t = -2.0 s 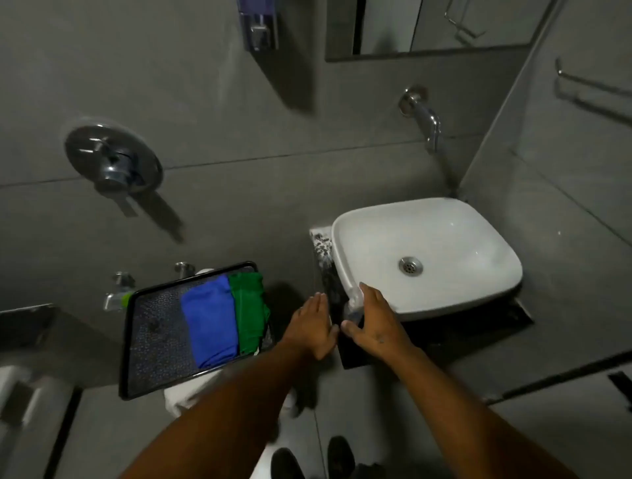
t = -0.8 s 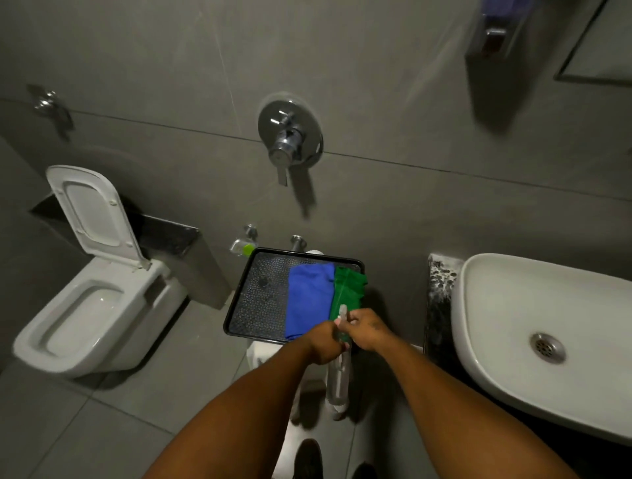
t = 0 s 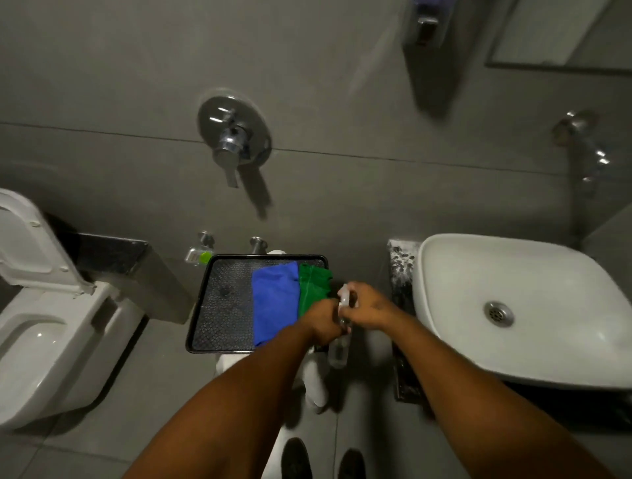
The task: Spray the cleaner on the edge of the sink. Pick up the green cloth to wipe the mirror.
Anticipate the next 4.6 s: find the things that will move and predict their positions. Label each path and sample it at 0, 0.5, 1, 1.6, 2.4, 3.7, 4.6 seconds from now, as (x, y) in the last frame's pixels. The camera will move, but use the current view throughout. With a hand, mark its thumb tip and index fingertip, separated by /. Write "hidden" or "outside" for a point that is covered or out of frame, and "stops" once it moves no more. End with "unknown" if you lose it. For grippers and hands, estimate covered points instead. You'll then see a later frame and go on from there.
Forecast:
clear spray bottle: (340, 336) (430, 339) (432, 343) (429, 340) (424, 336) hidden hidden
green cloth: (313, 284) (313, 284) (313, 284) (310, 290) (339, 186) outside outside
left hand: (347, 327)/(348, 316) (430, 352)/(425, 329) (434, 363)/(423, 330) (311, 323)/(303, 320) (343, 218)/(344, 212) outside outside
right hand: (339, 310)/(340, 299) (429, 342)/(422, 319) (433, 346)/(426, 310) (318, 289)/(316, 275) (342, 170)/(336, 156) outside outside

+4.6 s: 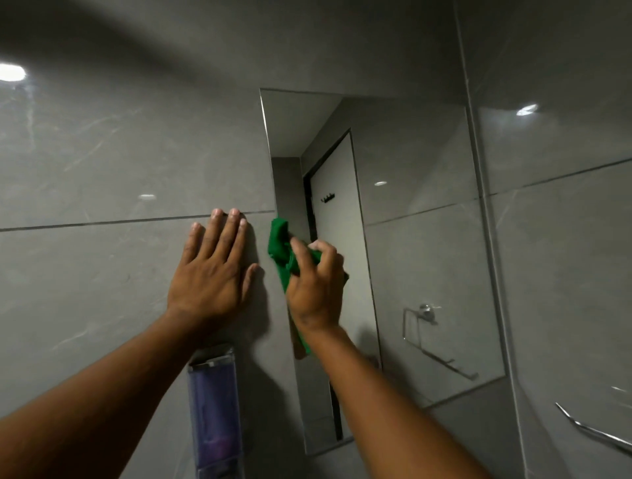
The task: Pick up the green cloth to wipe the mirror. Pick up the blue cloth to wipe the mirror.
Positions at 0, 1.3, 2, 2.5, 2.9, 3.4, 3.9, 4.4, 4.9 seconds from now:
green cloth: (285, 262) (162, 295) outside hidden hidden hidden hidden hidden hidden
blue cloth: hidden hidden hidden hidden hidden outside (257, 238) (303, 246) (368, 260)
left hand: (256, 262)/(238, 220) (164, 323)/(162, 300) outside unknown
right hand: (296, 259)/(297, 240) (188, 252)/(201, 247) outside outside unknown

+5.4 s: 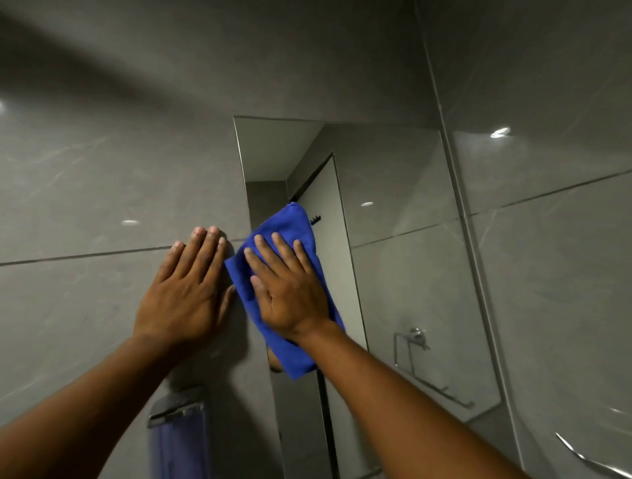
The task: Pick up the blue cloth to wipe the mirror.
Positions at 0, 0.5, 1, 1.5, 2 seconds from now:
blue cloth: (284, 289) (345, 289) (393, 304) (275, 274) outside
left hand: (234, 284)/(216, 242) (236, 285)/(218, 241) (232, 285)/(217, 241) (275, 309)/(246, 244) outside/(26, 470)
right hand: (255, 275)/(253, 245) (324, 260)/(336, 236) (392, 268)/(405, 252) (252, 234)/(260, 218) outside

